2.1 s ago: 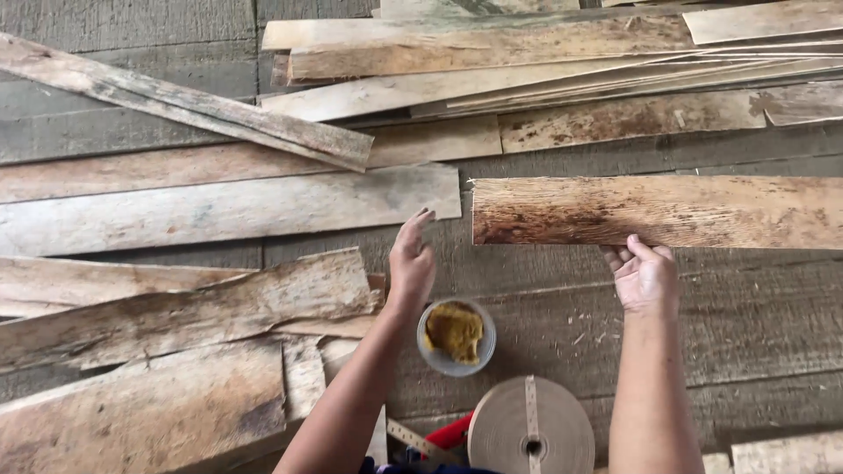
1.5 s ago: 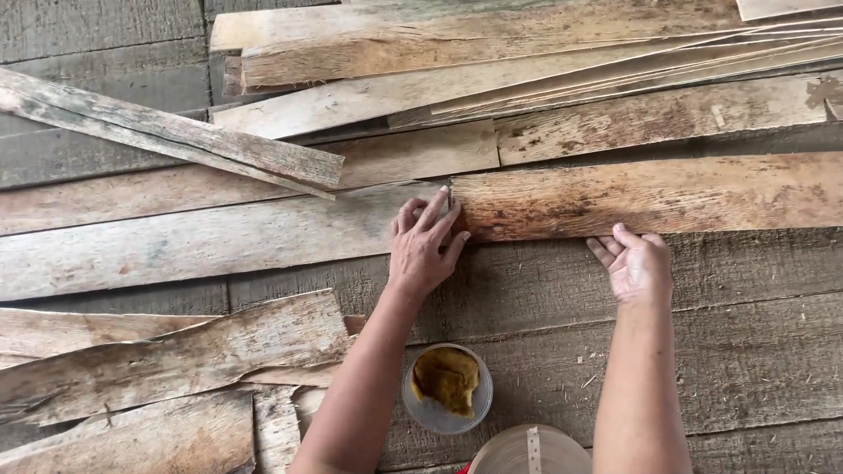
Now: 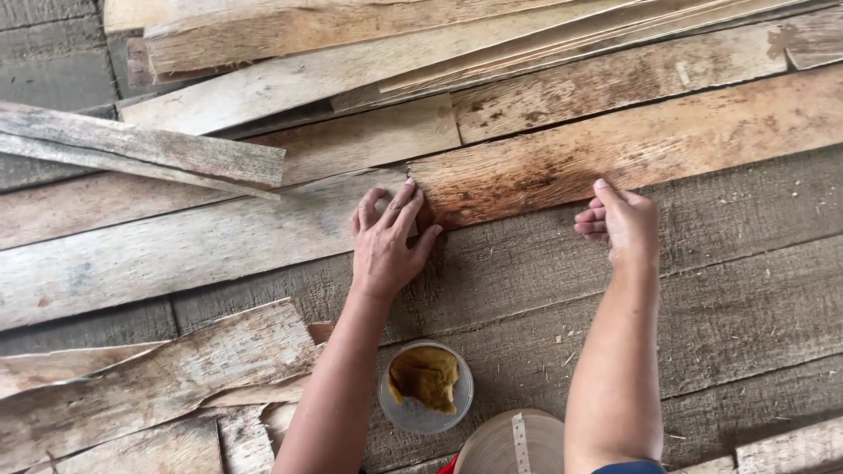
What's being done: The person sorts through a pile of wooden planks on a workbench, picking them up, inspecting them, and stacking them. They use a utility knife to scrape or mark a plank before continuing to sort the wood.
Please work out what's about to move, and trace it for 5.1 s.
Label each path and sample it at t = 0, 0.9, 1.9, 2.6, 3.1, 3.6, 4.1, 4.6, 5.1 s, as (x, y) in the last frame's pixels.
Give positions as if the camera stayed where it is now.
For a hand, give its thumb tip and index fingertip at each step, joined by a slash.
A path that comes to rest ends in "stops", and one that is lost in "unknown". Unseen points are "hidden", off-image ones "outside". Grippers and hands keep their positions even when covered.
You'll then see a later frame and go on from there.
orange-brown veneer strip with dark speckled end: (639, 147) (613, 155) (601, 158) (506, 150) (506, 150) hidden hidden hidden hidden
wide tan veneer sheet with dark corner: (132, 454) (132, 454) (132, 454) (132, 454) outside outside outside stops
brown blotched veneer sheet: (244, 441) (244, 441) (244, 441) (244, 441) (151, 470) outside outside outside outside
left hand: (439, 227)/(420, 194) (435, 236)/(420, 196) (438, 237)/(423, 195) (304, 435)/(286, 431) outside outside outside outside outside
right hand: (606, 181)/(599, 205) (547, 160)/(562, 140) (507, 156)/(518, 159) (377, 320)/(374, 322) outside/(229, 440) outside/(128, 466) outside outside outside

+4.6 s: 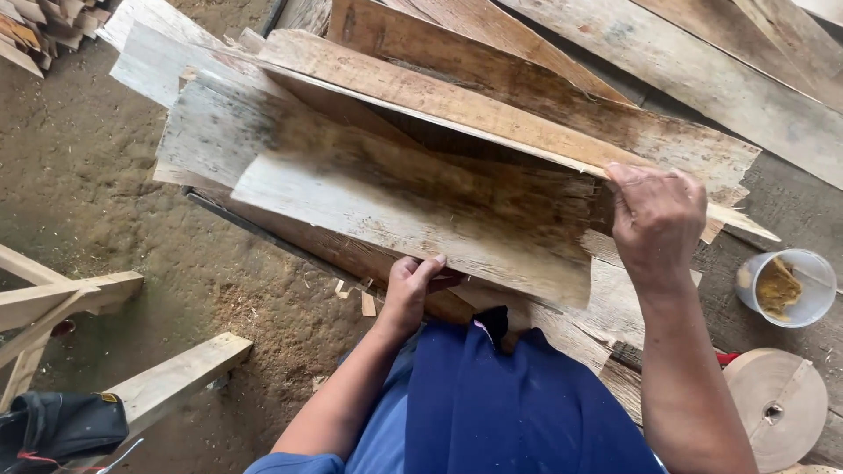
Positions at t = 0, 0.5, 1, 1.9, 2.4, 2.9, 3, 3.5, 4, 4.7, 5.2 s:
brown blotched veneer sheet: (474, 132) (535, 217) (292, 112) hidden hidden hidden hidden hidden hidden hidden hidden
whitish veneer sheet with stained ragged end: (415, 217) (265, 185) (508, 179) (518, 147) (523, 148) (516, 137) (522, 133) (539, 135) (553, 129) stops
long grey-beige veneer sheet: (217, 132) (217, 132) (217, 132) (422, 153) (420, 143) (430, 128) (427, 135) (459, 134) (494, 148) (552, 173) (552, 173)
dark-speckled brown veneer sheet: hidden hidden hidden (370, 163) (364, 128) (373, 125) (366, 119) (371, 121) (380, 119) (394, 115) (394, 115)
tan veneer strip with orange patch: hidden hidden hidden (253, 173) (329, 162) (328, 184) (317, 200) (261, 259) (459, 137) (423, 206) (378, 211)
left hand: (445, 257)/(450, 272) (289, 265)/(296, 264) (421, 271)/(416, 284) (394, 203)/(401, 218) (404, 192)/(401, 179) (333, 207)/(338, 202) (313, 235)/(318, 241) (218, 301)/(214, 280) (374, 224)/(356, 228) (444, 270)/(444, 279) (455, 275)/(459, 272)
right hand: (609, 178)/(616, 166) (564, 234)/(559, 227) (615, 229)/(638, 198) (541, 209)/(530, 188) (519, 196)/(522, 189) (517, 177)/(532, 176) (516, 176)/(530, 173) (525, 208)/(548, 183) (598, 211)/(611, 196) (575, 242)/(568, 244) (572, 249)/(564, 256)

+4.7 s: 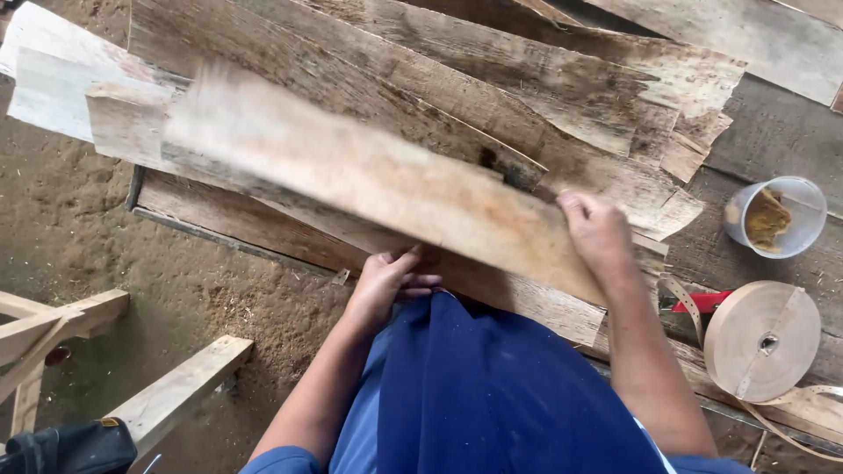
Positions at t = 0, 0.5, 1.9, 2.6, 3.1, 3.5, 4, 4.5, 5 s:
tan veneer strip with orange patch: (389, 184) (342, 196) (352, 228) (274, 227) (269, 295) (240, 247) (327, 192) (512, 203) (740, 352)
beige veneer strip with green mould spot: (138, 125) (138, 125) (411, 155) (355, 215) (308, 254) (283, 213) (377, 158) (600, 205) outside
long pale whitish veneer strip: (66, 53) (66, 53) (66, 53) (66, 53) (420, 193) (476, 176) (432, 132) (622, 136) outside
left hand: (425, 248)/(428, 256) (435, 253)/(440, 248) (432, 291)/(429, 279) (421, 312)/(413, 267) (405, 333)/(415, 316) (403, 320)/(406, 282) (451, 302)/(453, 278) (579, 366)/(591, 321) outside/(778, 454)
right hand: (558, 199)/(552, 202) (556, 207)/(549, 215) (505, 248)/(534, 193) (512, 274)/(493, 255) (508, 251)/(524, 204) (562, 220)/(551, 196) (639, 327)/(637, 280) outside/(738, 459) outside

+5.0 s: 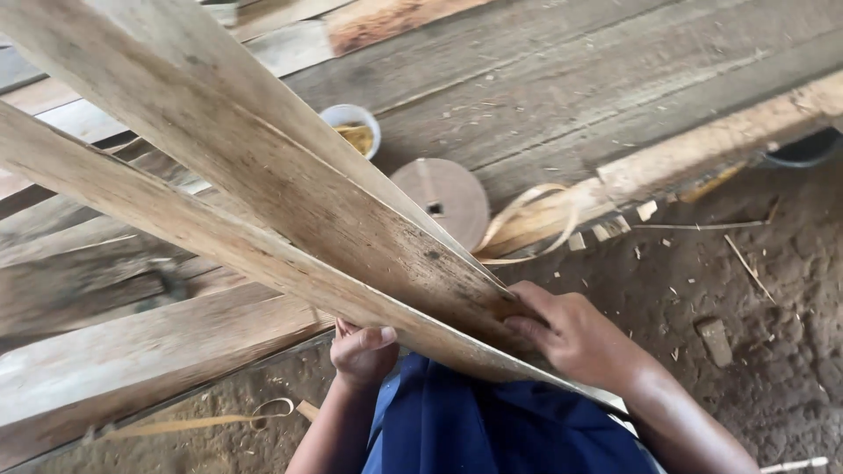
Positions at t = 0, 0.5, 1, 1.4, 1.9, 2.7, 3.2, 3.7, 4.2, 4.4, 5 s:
tan veneer strip with orange patch: (263, 257) (500, 126) (562, 52) (553, 30) (710, 25) (692, 60) (721, 46) outside outside outside outside
beige veneer strip with green mould spot: (303, 191) (495, 112) (624, 49) outside outside (749, 43) stops
long pale whitish veneer strip: (290, 112) outside outside outside outside outside stops
left hand: (383, 334)/(371, 294) (559, 247)/(561, 231) (610, 165)/(613, 145) (694, 134)/(666, 106) (780, 77)/(753, 77) (771, 27)/(772, 58) (785, 14)/(794, 48) outside outside outside outside
right hand: (507, 324)/(503, 311) (715, 279)/(720, 276) outside outside/(841, 11) outside outside outside outside outside outside outside

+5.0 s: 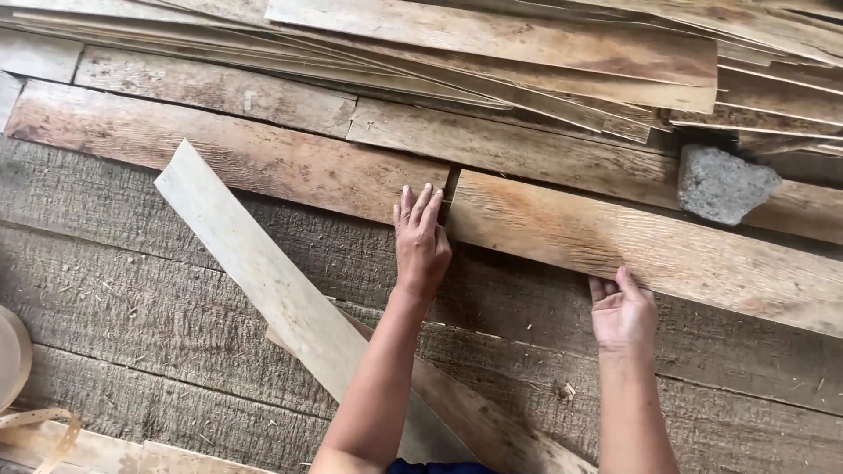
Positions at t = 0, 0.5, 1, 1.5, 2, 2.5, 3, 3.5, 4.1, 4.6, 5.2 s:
tan veneer strip with orange patch: (659, 253) (657, 250) (649, 243) (650, 239) (636, 238) (642, 238) (647, 238) (638, 248) stops
beige veneer strip with green mould spot: (474, 415) (474, 415) (474, 415) (474, 415) (474, 415) (474, 415) (474, 415) (474, 415) (479, 415) (580, 414) outside
long pale whitish veneer strip: (323, 345) (323, 345) (323, 345) (323, 345) (323, 345) (323, 345) (323, 345) (323, 345) (390, 416) (424, 425) (424, 425)
left hand: (434, 233)/(441, 193) (447, 242)/(451, 198) (446, 240)/(449, 196) (446, 239)/(452, 197) (446, 237)/(451, 195) (448, 237)/(453, 196) (449, 236)/(449, 196) (448, 236)/(450, 190) (410, 432)/(339, 400) (392, 428)/(345, 401) outside
right hand: (622, 272)/(626, 268) (614, 265)/(619, 262) (615, 257)/(607, 265) (656, 272)/(668, 282) (613, 267)/(664, 242) (614, 267)/(666, 234) (613, 270)/(668, 237) (625, 280)/(671, 256) (498, 463)/(528, 395) outside outside

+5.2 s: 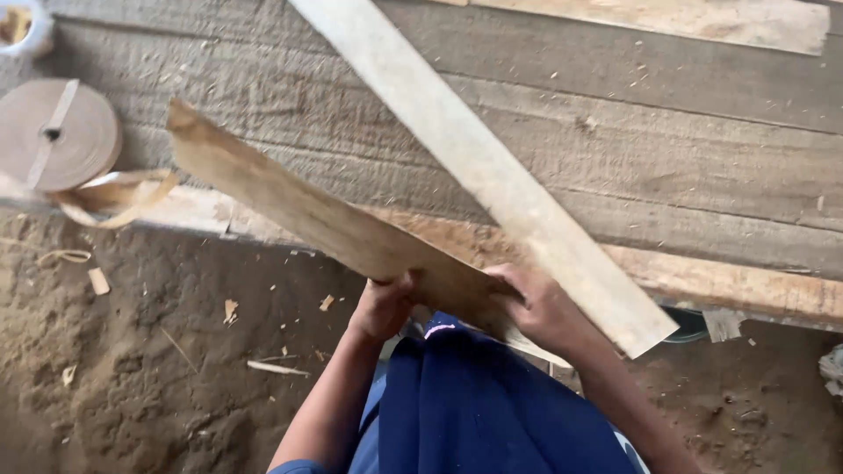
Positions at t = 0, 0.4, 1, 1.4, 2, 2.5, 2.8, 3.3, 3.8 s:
beige veneer strip with green mould spot: (362, 244) (340, 311) (399, 284) (370, 282) hidden hidden hidden hidden hidden
long pale whitish veneer strip: (474, 158) (474, 158) (474, 158) (474, 158) (474, 158) (466, 152) (403, 161) (266, 84) (326, 71)
left hand: (410, 279)/(410, 257) (323, 343)/(315, 312) (391, 311)/(384, 294) (373, 287)/(362, 287) (356, 275)/(340, 273) (394, 260)/(396, 249) (331, 166)/(327, 168) (221, 80)/(235, 94) (147, 99)/(164, 92)
right hand: (489, 299)/(476, 274) (425, 328)/(414, 323) (431, 318)/(419, 304) (406, 298)/(397, 292) (450, 232)/(446, 212) (465, 212)/(487, 149) (441, 224)/(433, 145) (296, 144)/(300, 129) (367, 89)/(358, 94)

